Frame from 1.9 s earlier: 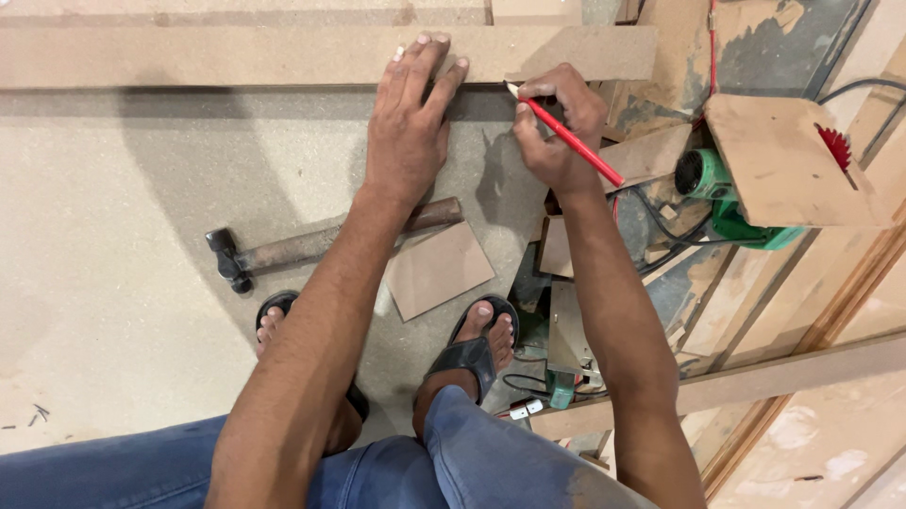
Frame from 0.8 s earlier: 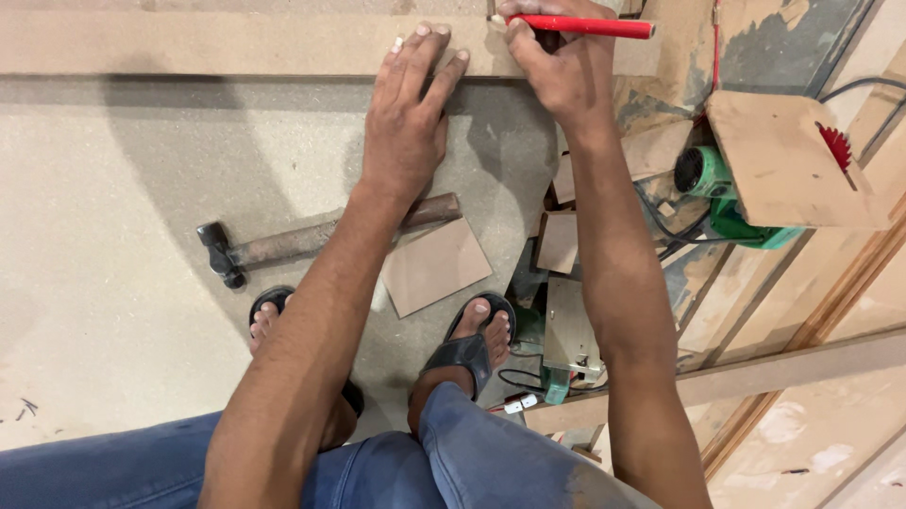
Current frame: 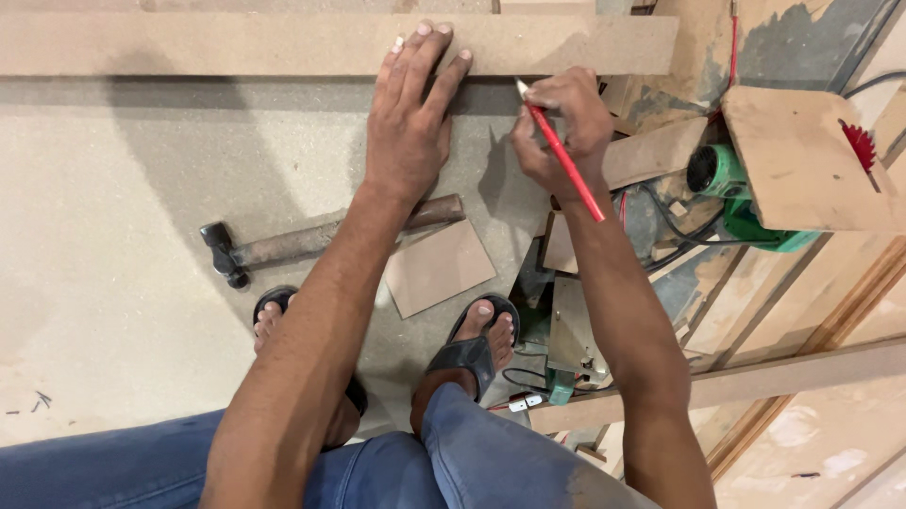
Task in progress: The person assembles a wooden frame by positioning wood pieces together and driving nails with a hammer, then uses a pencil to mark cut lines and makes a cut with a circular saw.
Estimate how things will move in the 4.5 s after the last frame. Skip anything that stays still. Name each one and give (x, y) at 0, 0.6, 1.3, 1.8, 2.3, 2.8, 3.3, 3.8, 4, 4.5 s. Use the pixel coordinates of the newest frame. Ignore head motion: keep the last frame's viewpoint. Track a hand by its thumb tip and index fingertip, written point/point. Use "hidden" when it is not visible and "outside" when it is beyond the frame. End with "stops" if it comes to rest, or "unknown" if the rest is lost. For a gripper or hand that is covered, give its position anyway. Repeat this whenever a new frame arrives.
red carpenter pencil: (561, 151) (542, 152) (536, 146) (536, 149) (544, 151) (594, 234) (537, 194) (531, 154) stops
long MDF wood strip: (337, 44) (333, 46) (324, 33) (323, 33) (322, 33) (352, 38) (351, 51) (329, 50) stops
right hand: (527, 106)/(536, 98) (517, 113)/(523, 101) (514, 108)/(520, 98) (515, 108)/(522, 102) (521, 113)/(527, 106) (583, 193)/(585, 185) (524, 155)/(534, 146) (512, 121)/(513, 106) (510, 115)/(513, 104) (506, 113)/(510, 105)

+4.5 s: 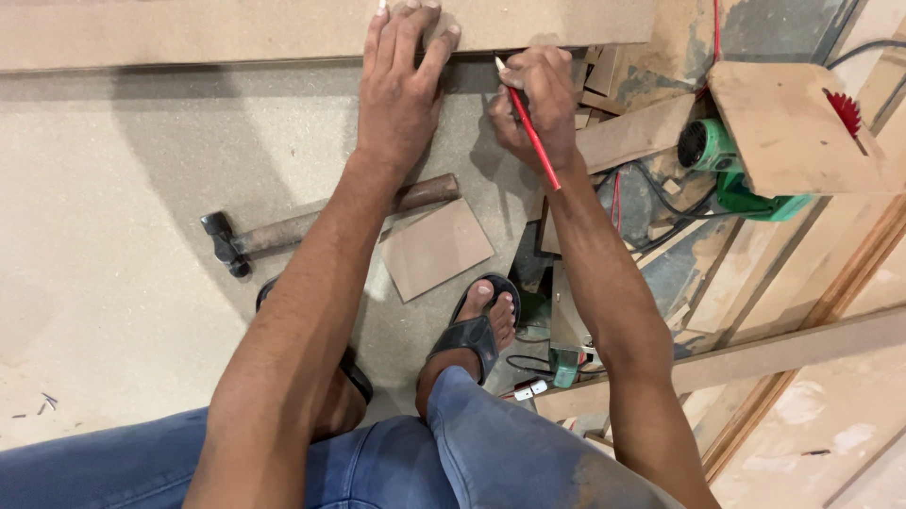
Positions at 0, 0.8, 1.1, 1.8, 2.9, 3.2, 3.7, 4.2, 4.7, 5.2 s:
red carpenter pencil: (529, 126) (529, 125) (562, 127) outside (647, 9) (649, 116) (659, 164) (596, 74) (593, 81) (590, 78)
long MDF wood strip: (326, 28) (328, 33) (331, 33) (325, 36) (344, 42) (349, 51) (387, 63) (349, 66) stops
left hand: (438, 73)/(451, 28) (436, 72)/(452, 28) (438, 76)/(453, 30) (439, 70)/(453, 34) (440, 83)/(453, 39) (450, 82)/(436, 16) (451, 75)/(434, 51) (440, 77)/(420, 53) (442, 77)/(423, 48) (445, 73)/(427, 40)
right hand: (504, 89)/(509, 78) (505, 89)/(508, 77) (529, 92)/(528, 79) outside/(520, 1) outside/(545, 13) (620, 90)/(620, 62) (622, 131)/(619, 110) (533, 61)/(532, 56) stops

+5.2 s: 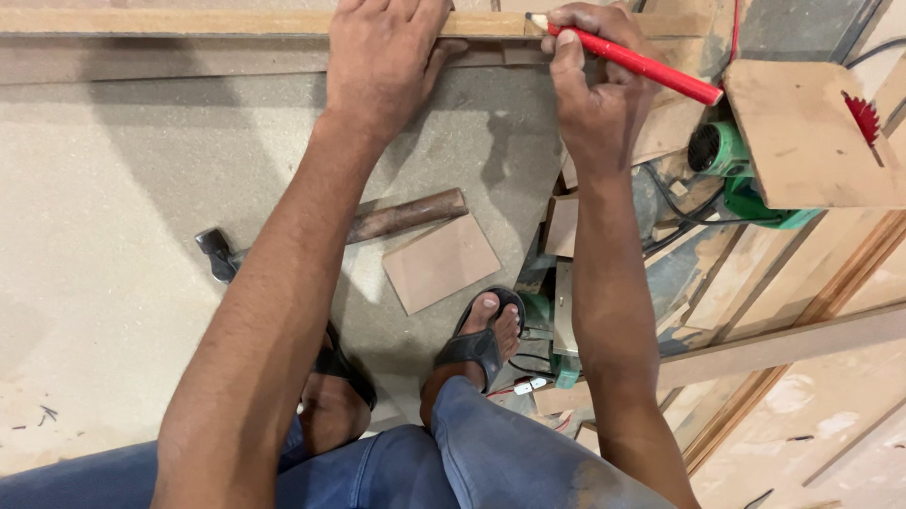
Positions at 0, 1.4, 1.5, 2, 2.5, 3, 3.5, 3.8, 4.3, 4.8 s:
red carpenter pencil: (626, 58) (601, 291) (593, 284) (584, 286) (564, 282) (541, 308) (460, 344) (482, 352) (458, 416) (578, 155)
long MDF wood strip: (351, 27) (455, 12) outside outside outside outside outside outside outside outside
left hand: (457, 44)/(440, 3) outside outside outside outside outside outside outside outside outside/(354, 40)
right hand: (568, 37)/(568, 27) (534, 229)/(603, 225) (525, 208)/(605, 214) (424, 159)/(581, 172) (372, 173)/(544, 192) (400, 217)/(518, 206) (313, 309)/(415, 222) (325, 287)/(454, 198) (279, 376)/(451, 256) (534, 6)/outside

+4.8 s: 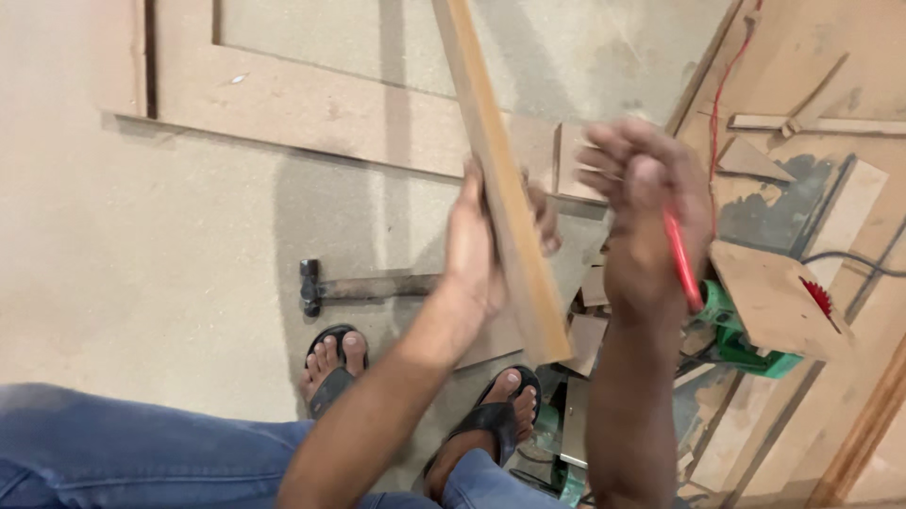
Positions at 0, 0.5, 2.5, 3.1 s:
red carpenter pencil: (677, 247) (513, 198) (620, 202) (613, 230)
long MDF wood strip: (493, 158) (462, 121) (360, 179) (393, 171)
left hand: (465, 165)/(513, 192) (498, 241)/(493, 245) (157, 198)/(148, 195) (214, 189)/(209, 184)
right hand: (646, 162)/(628, 128) (478, 200)/(502, 172) (601, 216)/(603, 175) (597, 213)/(600, 183)

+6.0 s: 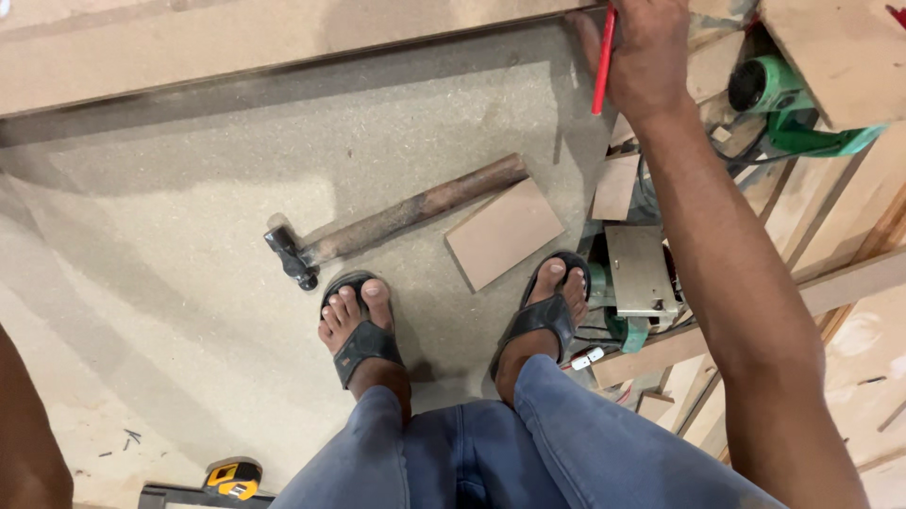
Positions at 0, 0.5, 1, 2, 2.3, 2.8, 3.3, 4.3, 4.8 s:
red carpenter pencil: hidden outside outside (590, 50) (585, 55) (570, 58) (564, 52) (573, 44) (599, 58)
long MDF wood strip: (311, 31) (265, 32) (276, 23) (357, 3) (346, 11) (344, 17) (336, 16) hidden hidden
left hand: (68, 207)/(23, 188) outside outside (442, 40)/outside (438, 45)/outside (439, 52)/outside (434, 44)/outside (432, 44)/outside unknown

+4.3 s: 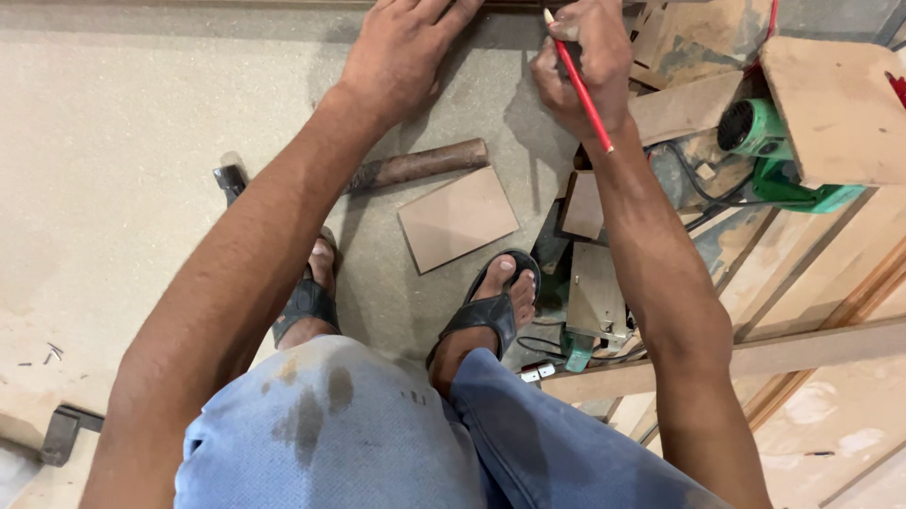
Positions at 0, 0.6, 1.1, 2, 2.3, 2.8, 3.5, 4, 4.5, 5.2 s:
red carpenter pencil: (579, 82) (602, 102) (659, 84) (667, 34) (663, 33) (657, 34) (658, 34) (650, 59) (643, 70) (651, 32)
long MDF wood strip: hidden hidden hidden (376, 14) (375, 11) (371, 9) (368, 9) (358, 20) (358, 15) (349, 15)
right hand: (554, 40)/(561, 31) (575, 59)/(583, 47) (604, 46)/(607, 28) (597, 26)/(594, 14) (598, 24)/(599, 8) (598, 14)/outside (601, 15)/outside (641, 16)/outside (637, 28)/outside (602, 10)/outside

